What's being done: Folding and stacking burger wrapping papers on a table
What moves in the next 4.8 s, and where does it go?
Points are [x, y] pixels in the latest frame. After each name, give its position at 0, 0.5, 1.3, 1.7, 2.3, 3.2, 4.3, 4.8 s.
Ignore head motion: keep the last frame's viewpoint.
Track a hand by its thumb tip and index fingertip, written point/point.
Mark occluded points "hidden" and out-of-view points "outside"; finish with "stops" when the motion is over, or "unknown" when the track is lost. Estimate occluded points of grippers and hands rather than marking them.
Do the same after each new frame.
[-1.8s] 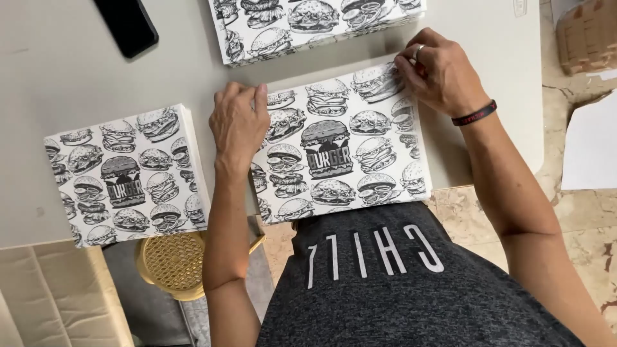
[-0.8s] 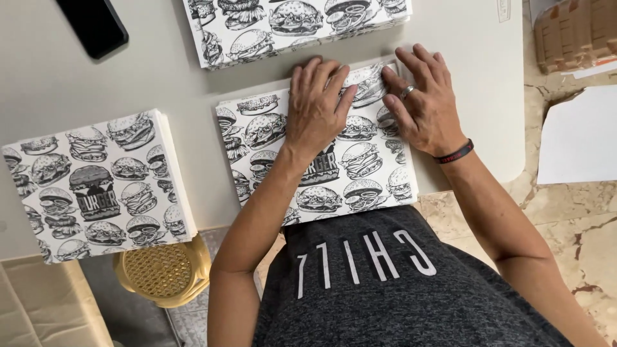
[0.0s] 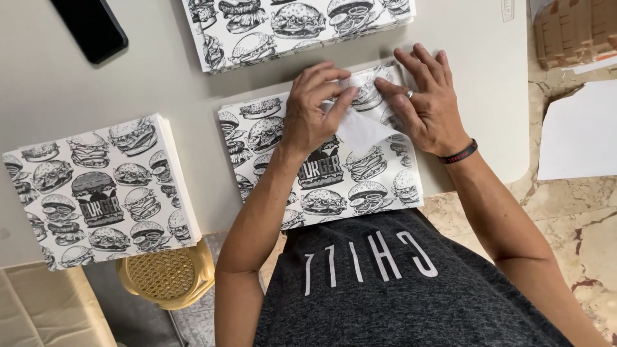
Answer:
left hand: [352, 93]/[350, 93] [328, 86]/[339, 102] [339, 86]/[335, 116] [343, 89]/[338, 85] [348, 92]/[342, 104] [339, 95]/[343, 72] [344, 94]/[333, 113] [357, 103]/[355, 76]
right hand: [397, 99]/[378, 82] [410, 88]/[390, 76] [407, 88]/[387, 75] [408, 94]/[385, 76] [397, 98]/[377, 80] [377, 101]/[387, 77] [400, 91]/[386, 79] [431, 75]/[405, 62]

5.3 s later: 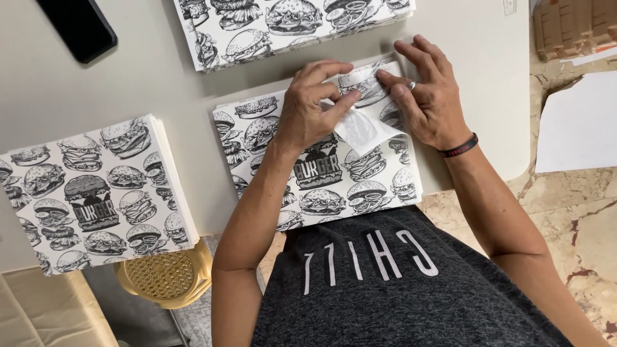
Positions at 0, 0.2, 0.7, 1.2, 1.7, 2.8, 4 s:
left hand: [355, 96]/[341, 110] [356, 99]/[344, 103] [349, 92]/[338, 112] [342, 91]/[337, 106] [349, 90]/[337, 103] [345, 86]/[337, 113] [349, 86]/[345, 96]
right hand: [397, 89]/[381, 73] [399, 94]/[375, 78] [404, 80]/[385, 73] [420, 74]/[393, 67] [398, 90]/[376, 75] [410, 79]/[387, 69] [398, 91]/[377, 79]

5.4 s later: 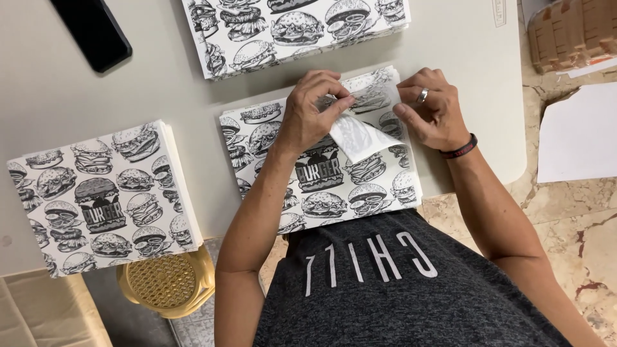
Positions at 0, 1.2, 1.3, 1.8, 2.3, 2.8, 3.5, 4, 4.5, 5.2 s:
left hand: [349, 101]/[344, 100] [336, 90]/[339, 115] [329, 86]/[337, 117] [329, 86]/[340, 116] [333, 88]/[338, 117] [334, 88]/[339, 114] [334, 88]/[340, 117] [353, 99]/[344, 109] [342, 95]/[336, 121] [341, 93]/[333, 122]
right hand: [393, 108]/[389, 100] [450, 98]/[444, 101] [459, 98]/[457, 120] [459, 97]/[418, 99] [454, 65]/[448, 43] [464, 105]/[467, 120] [392, 102]/[393, 67] [392, 104]/[380, 84] [401, 92]/[386, 79] [404, 89]/[389, 79]

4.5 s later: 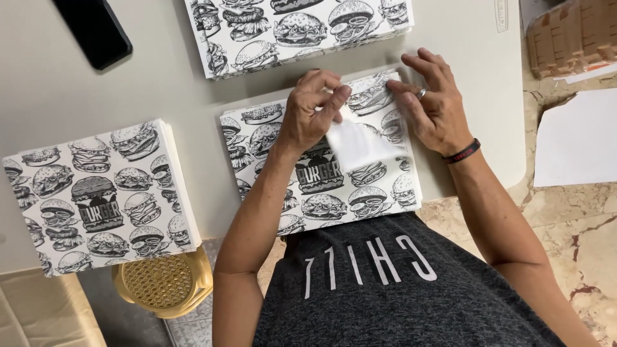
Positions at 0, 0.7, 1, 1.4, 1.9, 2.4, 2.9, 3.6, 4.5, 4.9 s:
left hand: [346, 98]/[338, 123] [344, 95]/[335, 124] [352, 96]/[346, 111] [354, 103]/[343, 110] [352, 99]/[342, 106] [354, 97]/[347, 109] [349, 96]/[338, 121] [346, 93]/[338, 117] [349, 91]/[340, 116] [349, 97]/[341, 89]
right hand: [405, 96]/[390, 82] [408, 93]/[392, 83] [397, 101]/[381, 87] [414, 89]/[394, 82] [405, 100]/[384, 86] [401, 99]/[386, 86] [410, 90]/[393, 84] [414, 89]/[395, 81] [405, 94]/[387, 84] [420, 88]/[397, 79]

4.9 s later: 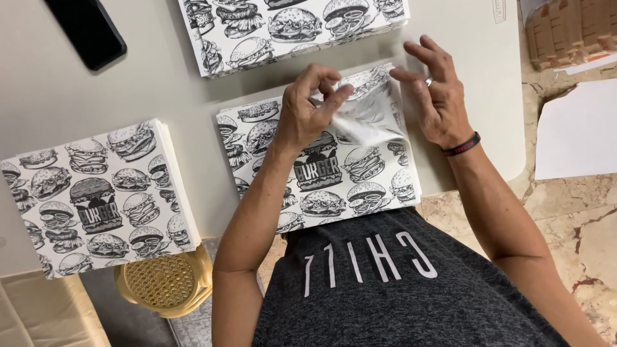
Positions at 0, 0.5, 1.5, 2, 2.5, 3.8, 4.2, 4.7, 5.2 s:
left hand: [345, 94]/[337, 85] [345, 88]/[340, 111] [339, 88]/[335, 85] [344, 89]/[340, 106] [344, 93]/[335, 110] [342, 90]/[333, 83] [346, 88]/[339, 109] [340, 90]/[333, 106] [346, 90]/[336, 105]
right hand: [416, 83]/[392, 74] [397, 96]/[378, 86] [412, 85]/[391, 75] [397, 93]/[378, 84] [407, 85]/[386, 81] [408, 91]/[383, 78] [401, 87]/[382, 81] [411, 83]/[389, 76] [397, 99]/[376, 86]

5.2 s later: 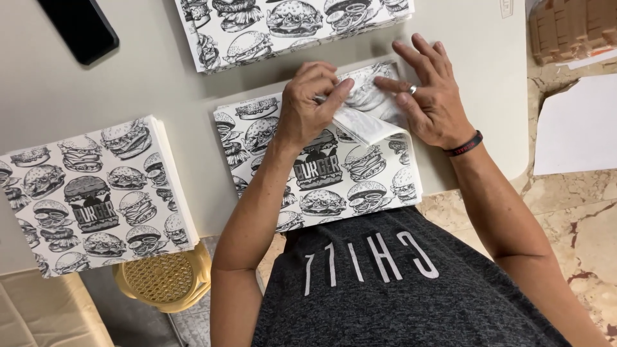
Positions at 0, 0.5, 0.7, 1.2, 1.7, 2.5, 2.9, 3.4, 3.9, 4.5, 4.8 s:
left hand: [347, 87]/[337, 101] [347, 85]/[342, 104] [347, 86]/[340, 105] [344, 85]/[338, 106] [344, 87]/[333, 81] [342, 85]/[334, 105] [346, 85]/[340, 104] [344, 86]/[337, 105] [342, 85]/[334, 83] [353, 90]/[345, 94] [360, 111]/[354, 94]
right hand: [400, 96]/[378, 82] [403, 88]/[381, 78] [396, 99]/[373, 85] [411, 83]/[387, 78] [409, 87]/[386, 76] [413, 81]/[389, 73] [397, 90]/[378, 77] [414, 80]/[391, 76] [411, 86]/[384, 77] [398, 95]/[374, 83] [427, 83]/[398, 67]

